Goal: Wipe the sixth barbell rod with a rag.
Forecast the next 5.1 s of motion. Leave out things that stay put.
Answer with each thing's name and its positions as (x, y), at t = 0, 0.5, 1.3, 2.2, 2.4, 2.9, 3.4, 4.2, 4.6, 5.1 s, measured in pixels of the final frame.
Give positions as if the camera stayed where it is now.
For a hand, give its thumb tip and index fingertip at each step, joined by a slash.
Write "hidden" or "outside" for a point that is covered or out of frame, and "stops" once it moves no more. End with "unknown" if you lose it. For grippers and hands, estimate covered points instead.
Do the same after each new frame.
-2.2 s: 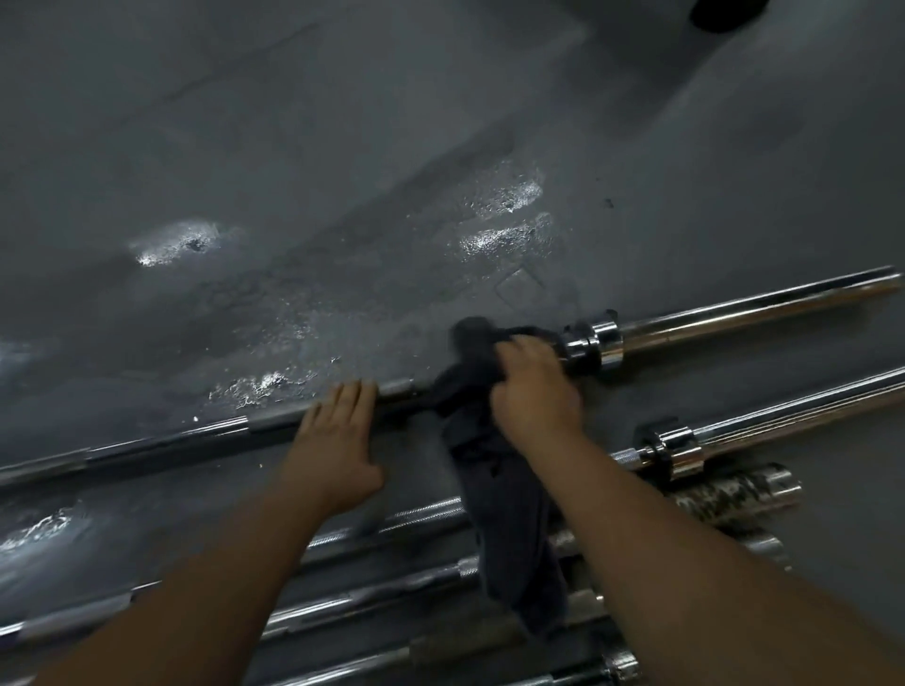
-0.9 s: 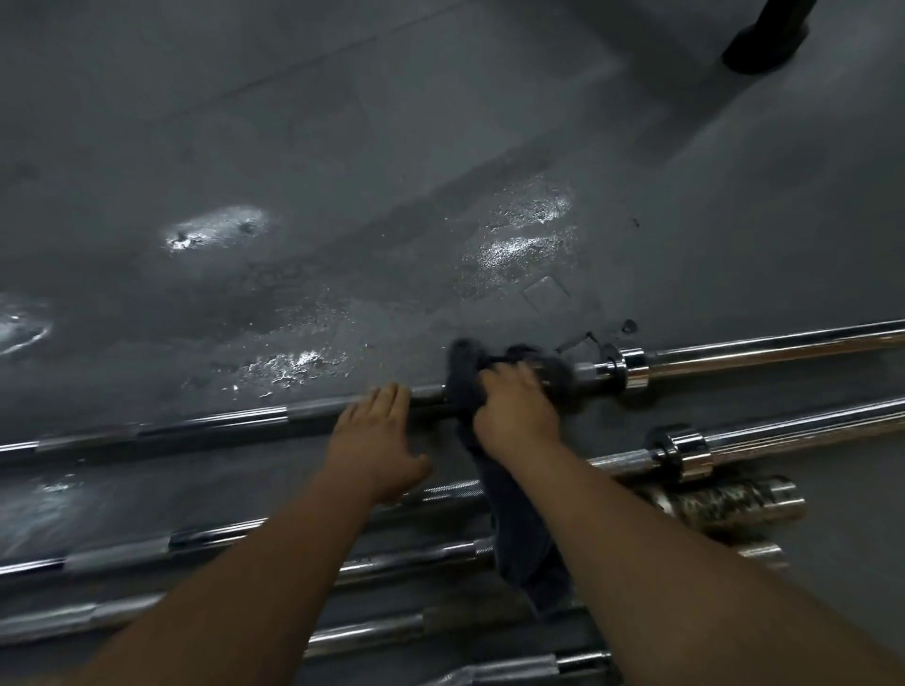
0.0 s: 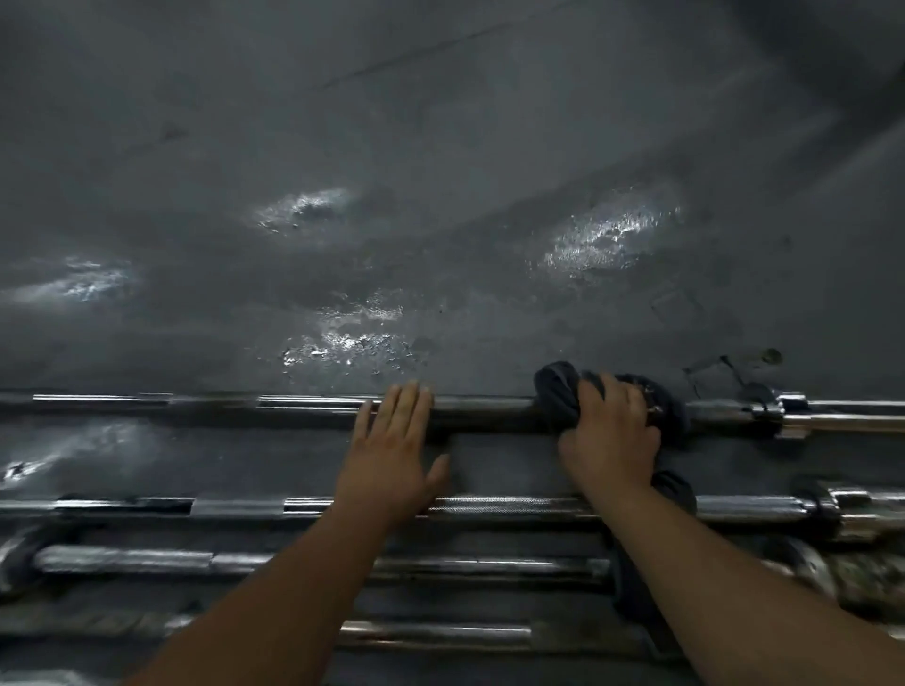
dark blue-gray rag: (622, 438) (588, 375) (518, 366) (529, 479) (547, 482) (513, 375) (478, 416) (518, 445) (500, 424) (478, 339)
long straight chrome barbell rod: (212, 402) (221, 344) (227, 329) (192, 432) (199, 435) (218, 349) (205, 394) (199, 404) (212, 371) (225, 321)
left hand: (447, 453)/(424, 385) (384, 383)/(397, 342) (393, 361)/(396, 333) (381, 485)/(410, 418) (385, 479)/(411, 420) (411, 363)/(413, 295) (401, 440)/(403, 368) (402, 428)/(403, 363) (411, 394)/(406, 343) (410, 358)/(412, 315)
right hand: (578, 433)/(585, 386) (549, 370)/(560, 337) (512, 358)/(526, 319) (445, 475)/(458, 419) (497, 450)/(519, 423) (461, 343)/(481, 349) (431, 386)/(444, 391) (412, 425)/(420, 409) (411, 374)/(425, 366) (463, 349)/(469, 323)

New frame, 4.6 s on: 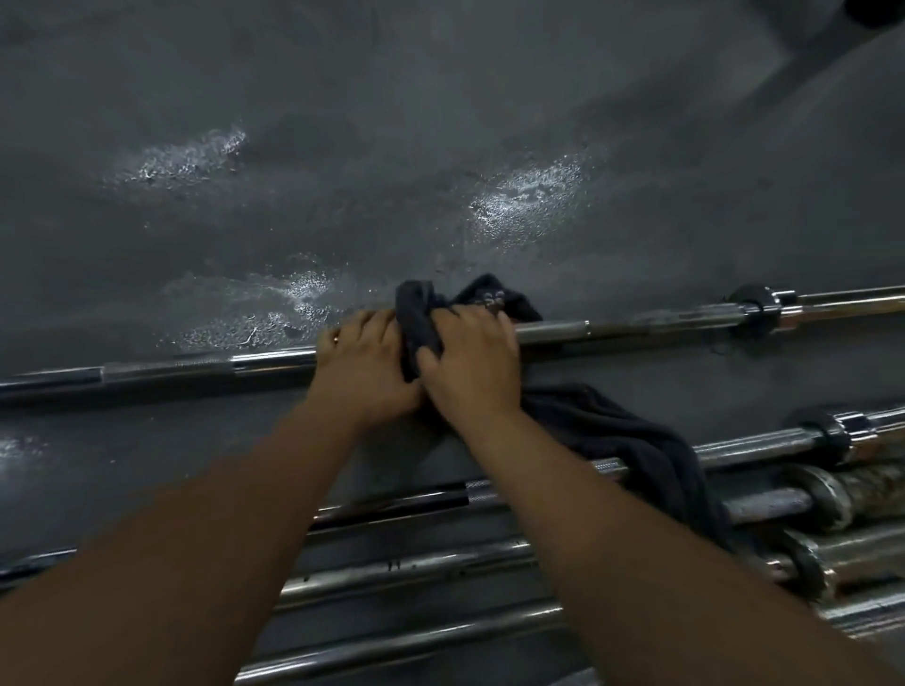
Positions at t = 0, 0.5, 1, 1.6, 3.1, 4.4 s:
dark blue-gray rag: (537, 393) (495, 300) (562, 382) (577, 430) (551, 383) (566, 372)
long straight chrome barbell rod: (167, 369) (173, 300) (172, 327) (154, 434) (160, 404) (177, 439)
left hand: (431, 370)/(407, 311) (418, 328)/(409, 277) (422, 346)/(412, 298) (443, 476)/(420, 377) (382, 433)/(381, 355) (284, 514)/(225, 409)
right hand: (428, 347)/(439, 337) (481, 312)/(480, 282) (561, 327)/(546, 300) (473, 424)/(469, 400) (575, 378)/(585, 359) (511, 413)/(548, 354)

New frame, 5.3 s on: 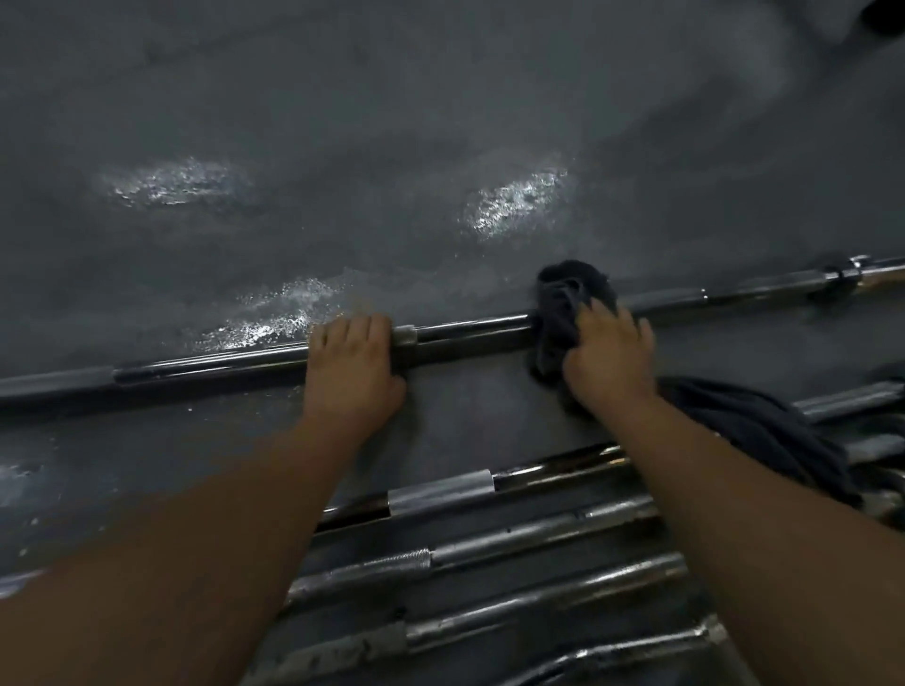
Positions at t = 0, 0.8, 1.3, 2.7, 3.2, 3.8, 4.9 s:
dark blue-gray rag: (643, 382) (591, 377) (582, 398) (594, 367) (594, 410) (541, 300) (491, 356)
long straight chrome barbell rod: (361, 341) (361, 364) (360, 378) (368, 388) (366, 398) (354, 314) (368, 332)
left hand: (383, 378)/(378, 339) (390, 385)/(383, 364) (402, 392)/(393, 381) (409, 407)/(390, 372) (412, 435)/(385, 378) (411, 315)/(375, 291) (326, 349)/(309, 317)
right hand: (583, 352)/(586, 311) (525, 368)/(518, 330) (440, 385)/(429, 342) (596, 381)/(602, 344) (483, 415)/(464, 367) (493, 327)/(489, 285) (421, 327)/(441, 328)

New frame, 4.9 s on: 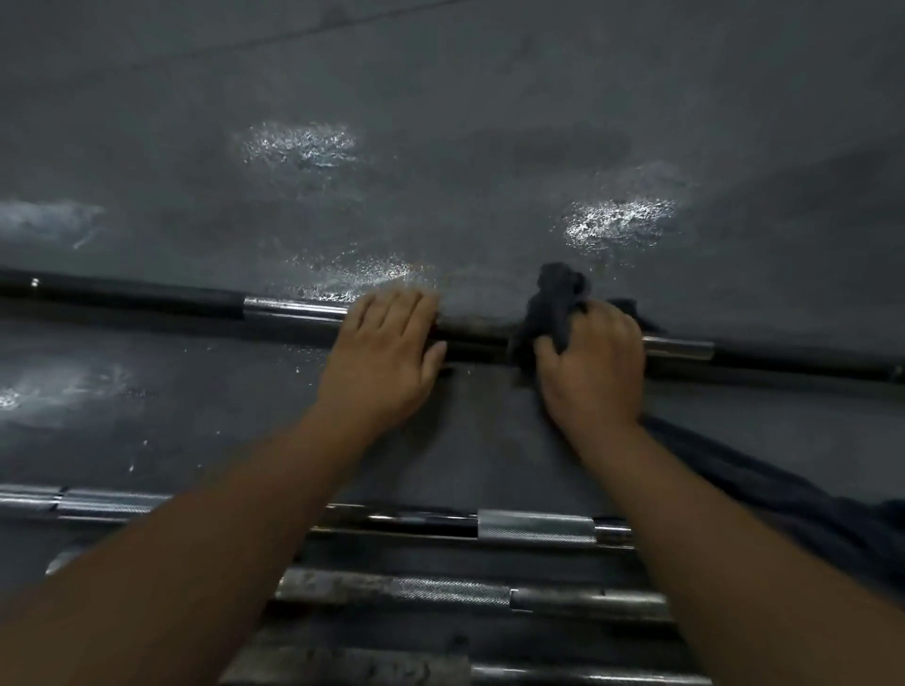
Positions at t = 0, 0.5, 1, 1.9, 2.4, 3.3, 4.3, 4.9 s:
dark blue-gray rag: (622, 389) (613, 407) (610, 424) (585, 416) (544, 353) (556, 364) (482, 385) (406, 335)
long straight chrome barbell rod: (488, 331) (472, 331) (470, 378) (496, 379) (481, 303) (489, 354) (459, 354) (469, 297)
left hand: (442, 340)/(429, 302) (452, 363)/(438, 292) (445, 446)/(424, 343) (361, 423)/(344, 328) (375, 309)/(369, 235) (278, 367)/(270, 294) (216, 298)/(245, 271) (239, 316)/(254, 267)
right hand: (549, 339)/(567, 344) (488, 359)/(507, 327) (467, 427)/(484, 358) (432, 399)/(474, 340) (456, 309)/(484, 300) (508, 347)/(523, 366) (377, 327)/(397, 342) (271, 299)/(303, 274)

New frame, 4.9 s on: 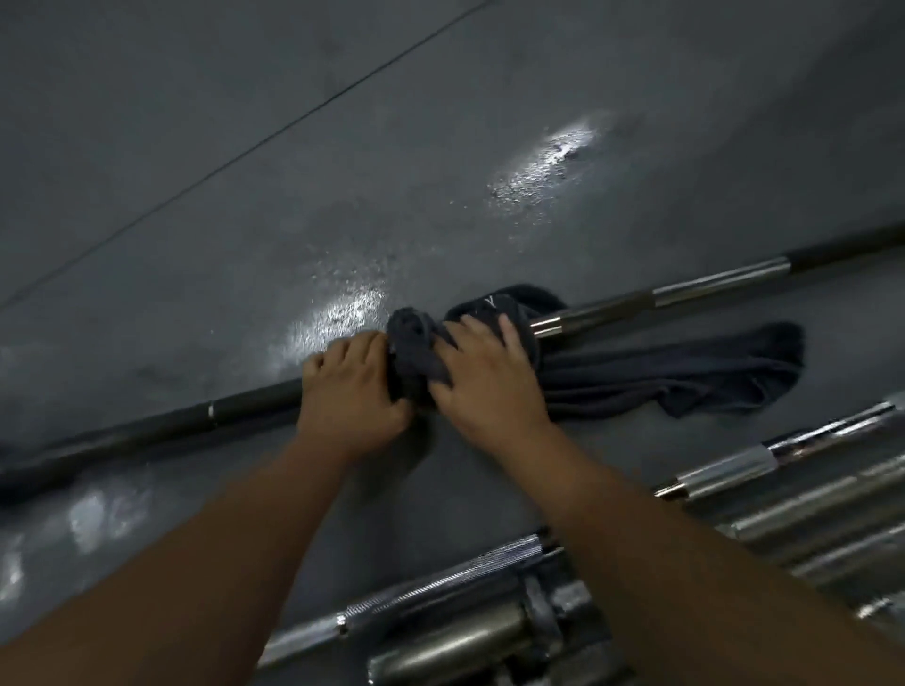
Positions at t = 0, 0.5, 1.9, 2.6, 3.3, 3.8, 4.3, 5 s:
dark blue-gray rag: (566, 361) (625, 368) (612, 348) (595, 406) (618, 350) (619, 405) (606, 409) (575, 362)
long straight chrome barbell rod: (608, 310) (599, 347) (615, 281) (610, 403) (634, 296) (611, 408) (614, 400) (582, 287)
left hand: (405, 402)/(383, 354) (395, 485)/(395, 385) (372, 303)/(364, 271) (424, 493)/(410, 439) (381, 311)/(365, 279) (427, 490)/(406, 432) (422, 469)/(403, 422) (370, 304)/(362, 290)
right hand: (436, 377)/(436, 343) (572, 365)/(588, 359) (574, 295)/(593, 295) (467, 454)/(474, 425) (616, 306)/(629, 320) (530, 430)/(543, 436) (498, 423)/(509, 432) (514, 308)/(528, 304)

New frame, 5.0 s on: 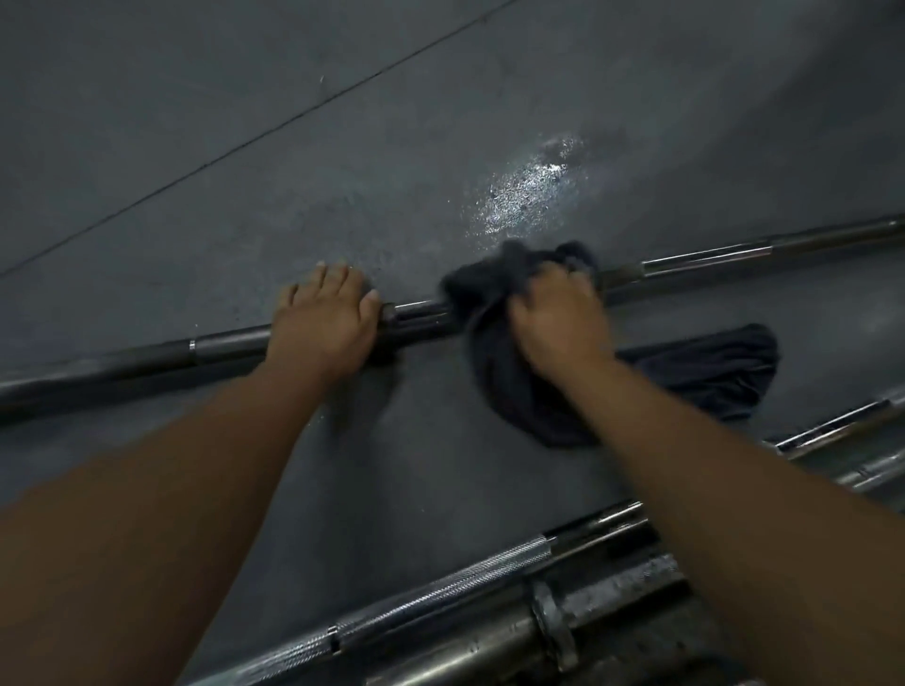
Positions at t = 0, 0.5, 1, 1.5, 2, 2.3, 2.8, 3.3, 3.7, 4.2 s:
dark blue-gray rag: (580, 356) (628, 374) (623, 372) (617, 350) (604, 395) (630, 394) (628, 361) (640, 360) (561, 404) (615, 358)
long straight chrome barbell rod: (587, 280) (622, 374) (622, 355) (631, 311) (651, 393) (646, 392) (630, 321) (618, 315) (622, 326) (633, 293)
left hand: (369, 294)/(360, 282) (412, 474)/(389, 430) (398, 388)/(382, 357) (388, 338)/(374, 308) (419, 483)/(403, 439) (417, 470)/(407, 434) (390, 371)/(374, 353) (387, 375)/(374, 343) (384, 403)/(380, 339) (383, 374)/(378, 305)
right hand: (519, 300)/(531, 298) (563, 377)/(575, 392) (547, 322)/(561, 335) (554, 329)/(560, 341) (433, 436)/(462, 427) (554, 385)/(572, 381) (582, 319)/(601, 318) (606, 299)/(617, 301) (441, 401)/(453, 364) (609, 296)/(633, 268)

